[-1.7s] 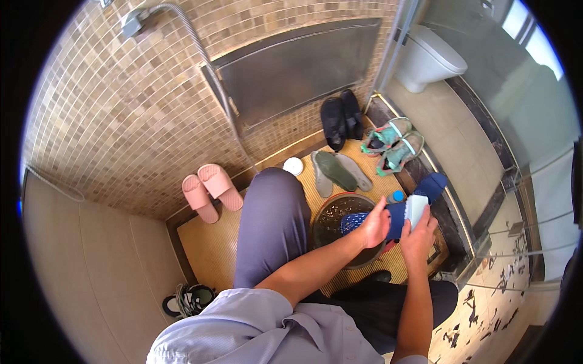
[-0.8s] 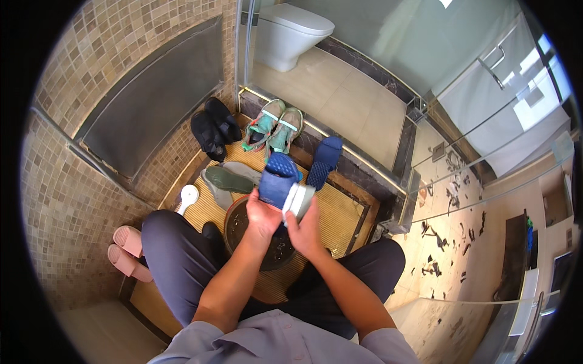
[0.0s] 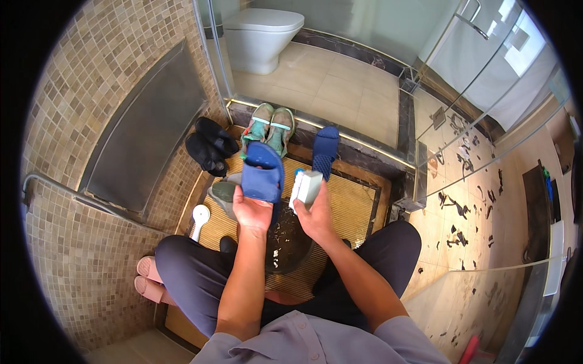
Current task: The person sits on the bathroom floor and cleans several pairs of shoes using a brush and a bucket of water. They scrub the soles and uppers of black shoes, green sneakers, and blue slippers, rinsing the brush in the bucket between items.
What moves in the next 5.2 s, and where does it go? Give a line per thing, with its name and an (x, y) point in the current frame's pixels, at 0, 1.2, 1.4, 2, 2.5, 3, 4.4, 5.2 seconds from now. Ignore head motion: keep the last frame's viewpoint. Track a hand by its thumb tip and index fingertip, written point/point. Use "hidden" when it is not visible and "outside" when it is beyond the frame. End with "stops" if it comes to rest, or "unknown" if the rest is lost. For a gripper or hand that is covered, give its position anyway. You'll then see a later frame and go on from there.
blue slipper: (262, 177) (266, 189) (263, 185) (280, 194) (278, 188) (256, 194) (289, 188) (276, 251)
white scrub brush: (306, 189) (319, 182) (302, 177) (320, 172) (322, 172) (300, 202) (321, 165) (319, 171)
left hand: (238, 185)/(253, 169) (292, 205)/(292, 196) (292, 200)/(292, 192) (255, 181)/(278, 183) (258, 184)/(267, 180) (241, 187)/(249, 181) (295, 219)/(295, 211) (290, 240)/(281, 235)
right hand: (294, 202)/(315, 181) (321, 195)/(331, 170) (311, 193)/(322, 164) (314, 190)/(327, 164) (319, 187)/(338, 166) (301, 208)/(310, 189) (318, 183)/(331, 158) (319, 185)/(335, 165)

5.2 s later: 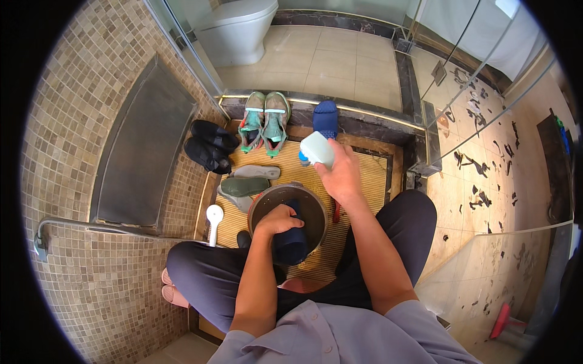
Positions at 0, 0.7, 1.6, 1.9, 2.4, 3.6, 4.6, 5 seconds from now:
blue slipper: (291, 238) (286, 216) (282, 173) (280, 177) (271, 159) (219, 150) (189, 307) (178, 323)
white scrub brush: (317, 149) (316, 156) (322, 146) (320, 148) (323, 151) (324, 146) (327, 163) (334, 171)
left hand: (302, 225)/(294, 221) (300, 230)/(292, 225) (254, 171)/(265, 163) (255, 172)/(265, 167) (256, 170)/(268, 168) (207, 138)/(216, 146) (200, 313)/(203, 312) (192, 330)/(192, 327)
right hand: (320, 165)/(333, 141) (319, 170)/(332, 148) (322, 159)/(339, 141) (322, 158)/(338, 141) (322, 158)/(339, 141) (319, 155)/(335, 139) (328, 171)/(335, 155) (334, 178)/(341, 162)

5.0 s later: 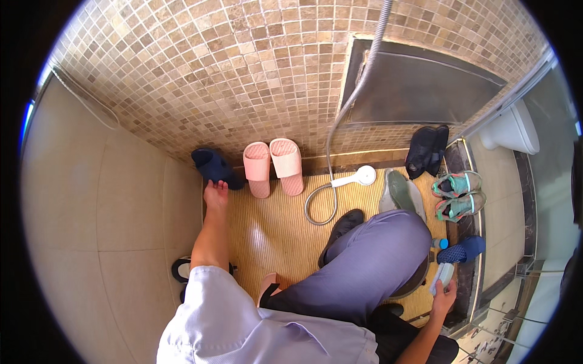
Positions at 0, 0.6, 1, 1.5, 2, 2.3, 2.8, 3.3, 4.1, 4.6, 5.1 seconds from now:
white scrub brush: (442, 278) (437, 280) (437, 279) (434, 278) (434, 278) (433, 277) (432, 277) (429, 277) (440, 267) (414, 286) (407, 313)
pink slipper: (258, 168) (258, 168) (256, 166) (249, 162) (248, 161) (247, 162) (253, 158) stops
pink slipper: (287, 166) (287, 166) (287, 166) (287, 166) (287, 166) (287, 166) (286, 162) (273, 161) (296, 162) stops
left hand: (208, 180)/(213, 179) (217, 177)/(224, 179) (250, 176)/(255, 179) (246, 174)/(252, 173) (244, 172)/(249, 173) (242, 175)/(248, 175) (280, 175)/(285, 178) (267, 172)/(271, 173) (327, 159)/(332, 163) (471, 197)/(466, 196) (465, 245)/(455, 246)
right hand: (439, 282)/(449, 279) (433, 284)/(443, 282) (433, 284)/(442, 281) (431, 283)/(439, 280) (431, 284)/(439, 282) (430, 283)/(438, 281) (429, 282)/(438, 279) (426, 282)/(437, 279) (437, 275)/(451, 267) (417, 294)/(421, 286) (401, 312)/(403, 304)

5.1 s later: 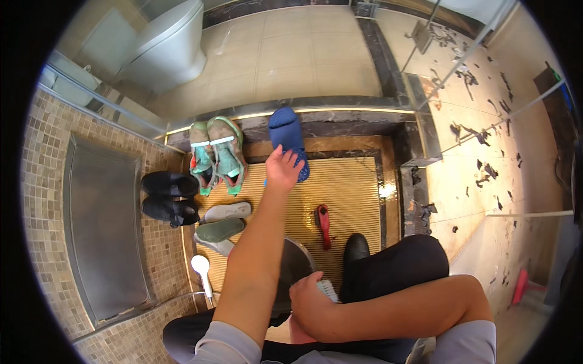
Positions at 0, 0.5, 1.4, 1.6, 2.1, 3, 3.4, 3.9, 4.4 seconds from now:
blue slipper: (288, 142) (241, 136) (185, 249) (188, 256) (190, 239) (181, 209) (170, 231) (163, 227) (180, 241)
white scrub brush: (326, 291) (294, 272) (223, 193) (210, 214) (231, 190) (209, 256) (212, 244) (186, 251) (223, 210)
left hand: (279, 146)/(287, 150) (227, 143)/(235, 135) (147, 227)/(201, 206) (159, 226)/(209, 206) (178, 224)/(192, 206) (162, 218)/(172, 206) (173, 239)/(165, 211) (216, 247)/(220, 228) (196, 236)/(195, 218)
right hand: (310, 314)/(309, 298) (308, 271)/(305, 253) (235, 224)/(232, 176) (232, 235)/(222, 191) (240, 221)/(257, 167) (232, 257)/(223, 236) (235, 250)/(226, 213) (215, 269)/(198, 215) (248, 233)/(247, 191)

